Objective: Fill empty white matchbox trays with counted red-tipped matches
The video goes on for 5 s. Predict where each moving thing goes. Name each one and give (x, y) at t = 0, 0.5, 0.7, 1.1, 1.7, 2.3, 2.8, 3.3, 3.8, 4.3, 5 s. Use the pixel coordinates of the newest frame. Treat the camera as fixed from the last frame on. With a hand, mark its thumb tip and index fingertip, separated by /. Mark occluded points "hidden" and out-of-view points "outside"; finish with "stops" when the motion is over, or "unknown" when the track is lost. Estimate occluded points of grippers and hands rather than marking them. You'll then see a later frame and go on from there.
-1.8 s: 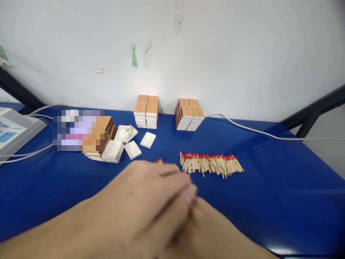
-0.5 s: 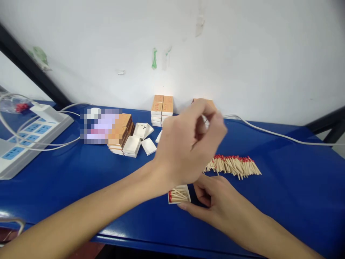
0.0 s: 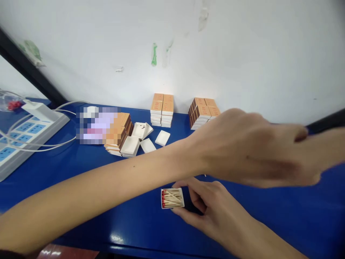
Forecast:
white matchbox tray with matches: (172, 198) (175, 192) (175, 192) (176, 197) (175, 187) (173, 184) (173, 184) (173, 184) (173, 184) (172, 180) (166, 174)
small bunch of red-tipped matches: (175, 168) (175, 168) (175, 168) (174, 165) (181, 163) (172, 182) (174, 181) (176, 179) (173, 182) (174, 183) (169, 175)
left hand: (293, 146)/(294, 150) (174, 196)/(168, 184) (176, 206)/(168, 188) (164, 201)/(164, 195) (164, 189)/(167, 182) (175, 198)/(170, 168) (169, 184)/(171, 186) (173, 184)/(176, 179) (171, 187)/(165, 183) (169, 185)/(171, 186) (161, 179)/(162, 187)
right hand: (177, 208)/(177, 198) (189, 177)/(191, 177) (181, 166)/(192, 172) (178, 168)/(180, 171) (183, 163)/(185, 165) (178, 184)/(176, 183) (177, 185)/(172, 187) (177, 184)/(172, 184) (189, 186)/(190, 189) (188, 181)/(186, 187) (177, 183)/(172, 166)

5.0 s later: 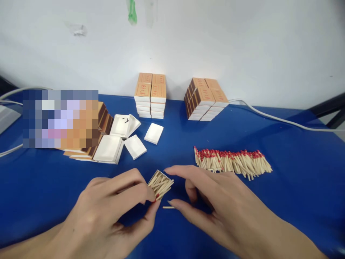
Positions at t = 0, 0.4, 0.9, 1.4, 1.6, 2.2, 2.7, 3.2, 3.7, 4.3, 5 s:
white matchbox tray with matches: (159, 185) (161, 187) (158, 195) (161, 195) (161, 194) (164, 193) (168, 190) (166, 192) (167, 195) stops
small bunch of red-tipped matches: (163, 188) (162, 187) (160, 193) (161, 196) (162, 193) (166, 193) (169, 190) (167, 194) (168, 196) hidden hidden
single red-tipped match: (170, 207) (170, 207) (170, 207) (163, 222) (160, 227) (152, 243) (167, 236) (174, 225) (188, 201) (170, 200) (167, 201)
left hand: (153, 194)/(155, 205) (152, 194)/(155, 202) (156, 200)/(156, 186) (158, 198)/(161, 190) (159, 197)/(162, 184) (158, 195)/(166, 195) (162, 197)/(162, 195) (156, 196)/(161, 184) (160, 200)/(163, 188) (159, 200)/(162, 189) (156, 199)/(160, 187)
right hand: (175, 199)/(167, 173) (167, 196)/(163, 179) (175, 189)/(174, 189) (176, 194)/(175, 195) (169, 210)/(168, 209) (164, 233)/(169, 248) (180, 224)/(183, 245) (187, 218)/(185, 231) (187, 203)/(190, 202) (175, 196)/(167, 205) (169, 207)/(175, 192)

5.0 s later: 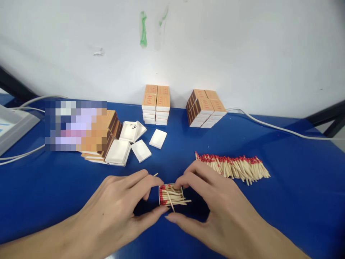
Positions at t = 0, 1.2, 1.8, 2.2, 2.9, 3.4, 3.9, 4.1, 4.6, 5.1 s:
single red-tipped match: (155, 176) (151, 176) (171, 194) (167, 195) hidden hidden hidden hidden hidden hidden
left hand: (160, 200)/(165, 188) (149, 178)/(148, 179) (164, 203)/(172, 198) (161, 207)/(155, 195) (165, 202)/(170, 210) (166, 203)/(162, 188) (165, 201)/(170, 205) (167, 211)/(169, 189) (164, 204)/(170, 191) (165, 204)/(168, 199)
right hand: (172, 207)/(178, 194) (187, 196)/(186, 199) (183, 201)/(183, 202) (184, 200)/(185, 198) (180, 205)/(180, 207) (183, 210)/(183, 211) (192, 209)/(191, 213) (188, 203)/(183, 203) (176, 199)/(170, 199) (174, 193)/(174, 199)

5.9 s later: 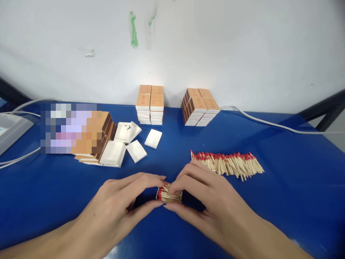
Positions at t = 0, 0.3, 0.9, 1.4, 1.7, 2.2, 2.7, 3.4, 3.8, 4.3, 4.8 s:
left hand: (159, 198)/(167, 183) (149, 183)/(163, 172) (165, 204)/(166, 191) (159, 199)/(167, 186) (162, 201)/(166, 183) (163, 194)/(168, 191) (162, 191)/(163, 182) (163, 199)/(162, 183) (161, 206)/(166, 186) (164, 207)/(169, 198) (163, 208)/(171, 199)
right hand: (169, 200)/(173, 200) (176, 183)/(169, 176) (169, 190)/(164, 174) (170, 185)/(165, 176) (168, 184)/(164, 175) (170, 183)/(164, 176) (167, 182)/(163, 176) (171, 181)/(165, 176) (169, 182)/(164, 175) (172, 185)/(165, 174) (174, 195)/(165, 174)

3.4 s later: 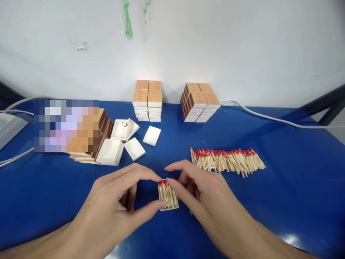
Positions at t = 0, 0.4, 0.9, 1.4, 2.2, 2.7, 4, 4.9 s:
left hand: (162, 198)/(161, 182) (160, 204)/(165, 184) (163, 206)/(168, 196) (162, 206)/(169, 197) (161, 207)/(173, 201) (160, 207)/(173, 201) (164, 207)/(161, 182) (165, 208)/(166, 188)
right hand: (170, 179)/(163, 174) (168, 180)/(163, 174) (171, 183)/(164, 172) (173, 193)/(164, 172) (172, 185)/(165, 175) (171, 185)/(162, 178) (161, 191)/(163, 185) (165, 188)/(165, 188)

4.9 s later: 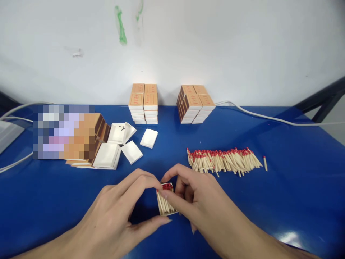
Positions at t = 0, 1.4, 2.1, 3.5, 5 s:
white matchbox tray with matches: (167, 199) (163, 189) (164, 169) (150, 134) (150, 137)
empty white matchbox tray: (149, 138) (149, 138) (148, 137) (154, 189) (157, 195)
single red-tipped match: (265, 163) (265, 163) (265, 163) (265, 163) (260, 156)
left hand: (163, 210)/(163, 190) (156, 210)/(151, 168) (157, 192)/(153, 151) (176, 232)/(176, 196) (156, 200)/(163, 184)
right hand: (162, 190)/(162, 189) (171, 205)/(163, 178) (167, 180)/(169, 163) (150, 141)/(155, 128) (260, 150)/(263, 158)

